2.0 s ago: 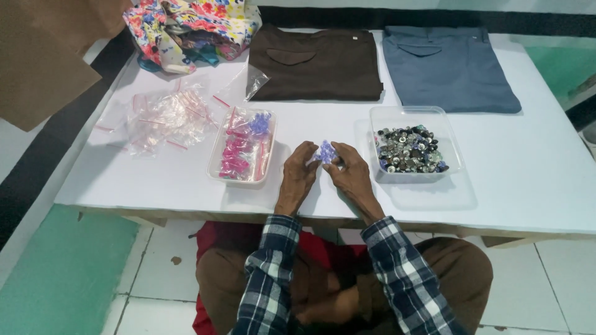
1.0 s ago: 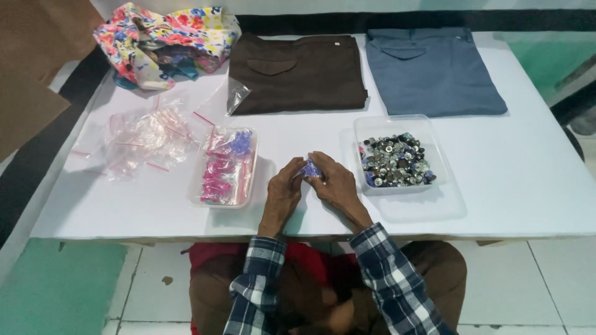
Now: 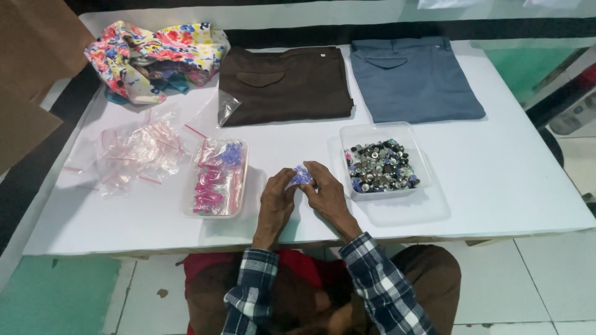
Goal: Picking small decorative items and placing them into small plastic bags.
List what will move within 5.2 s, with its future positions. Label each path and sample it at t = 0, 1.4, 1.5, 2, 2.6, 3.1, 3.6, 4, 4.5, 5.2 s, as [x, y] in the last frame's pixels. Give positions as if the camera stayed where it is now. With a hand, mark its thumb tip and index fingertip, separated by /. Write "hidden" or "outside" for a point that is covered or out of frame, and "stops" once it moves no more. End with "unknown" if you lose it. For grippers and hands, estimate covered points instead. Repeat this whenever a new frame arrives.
left hand: [295, 187]/[298, 173] [358, 168]/[359, 171] [355, 167]/[357, 168] [359, 164]/[369, 165] [364, 155]/[372, 148] [296, 188]/[297, 184] [296, 187]/[295, 170] [296, 186]/[293, 170] [288, 200]/[283, 181] [133, 227]/[121, 219]
right hand: [302, 185]/[306, 162] [362, 168]/[355, 163] [359, 168]/[354, 161] [381, 162]/[374, 153] [379, 154]/[372, 146] [309, 191]/[306, 186] [302, 189]/[304, 170] [301, 187]/[302, 165] [297, 191]/[300, 169] [151, 266]/[138, 262]

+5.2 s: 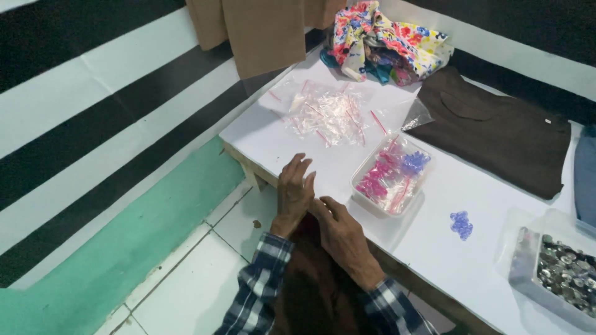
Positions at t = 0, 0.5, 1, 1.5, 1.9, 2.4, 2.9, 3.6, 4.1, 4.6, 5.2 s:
small clear zip bag with red seal: hidden hidden hidden [310, 214] [414, 263] [473, 255] [481, 267] [490, 261] [484, 249] [489, 258] [483, 246]
left hand: [314, 172]/[311, 160] [303, 147]/[303, 143] [308, 152]/[310, 151] [308, 215]/[308, 208] [402, 242]/[402, 239] [458, 229]/[449, 227] [470, 248]/[456, 223] [480, 254]/[479, 254] [476, 243]/[489, 242] [476, 264]/[496, 257] [466, 246]/[474, 245]
right hand: [318, 213]/[313, 203] [303, 167]/[308, 147] [307, 167]/[309, 141] [320, 223]/[323, 217] [428, 272]/[427, 266] [483, 273]/[488, 258] [482, 266]/[484, 264] [505, 267]/[499, 258] [494, 283]/[485, 259] [506, 273]/[490, 265] [498, 263]/[497, 243]

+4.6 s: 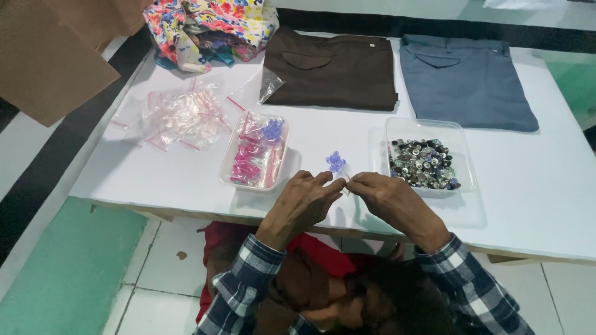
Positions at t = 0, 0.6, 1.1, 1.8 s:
small clear zip bag with red seal: [345, 183] [332, 177] [314, 173] [321, 170]
left hand: [338, 194]/[349, 180] [322, 184]/[329, 180] [307, 176]/[313, 166] [315, 169]/[315, 153]
right hand: [360, 189]/[347, 190] [346, 186]/[336, 171] [338, 178]/[339, 154] [349, 172]/[345, 166]

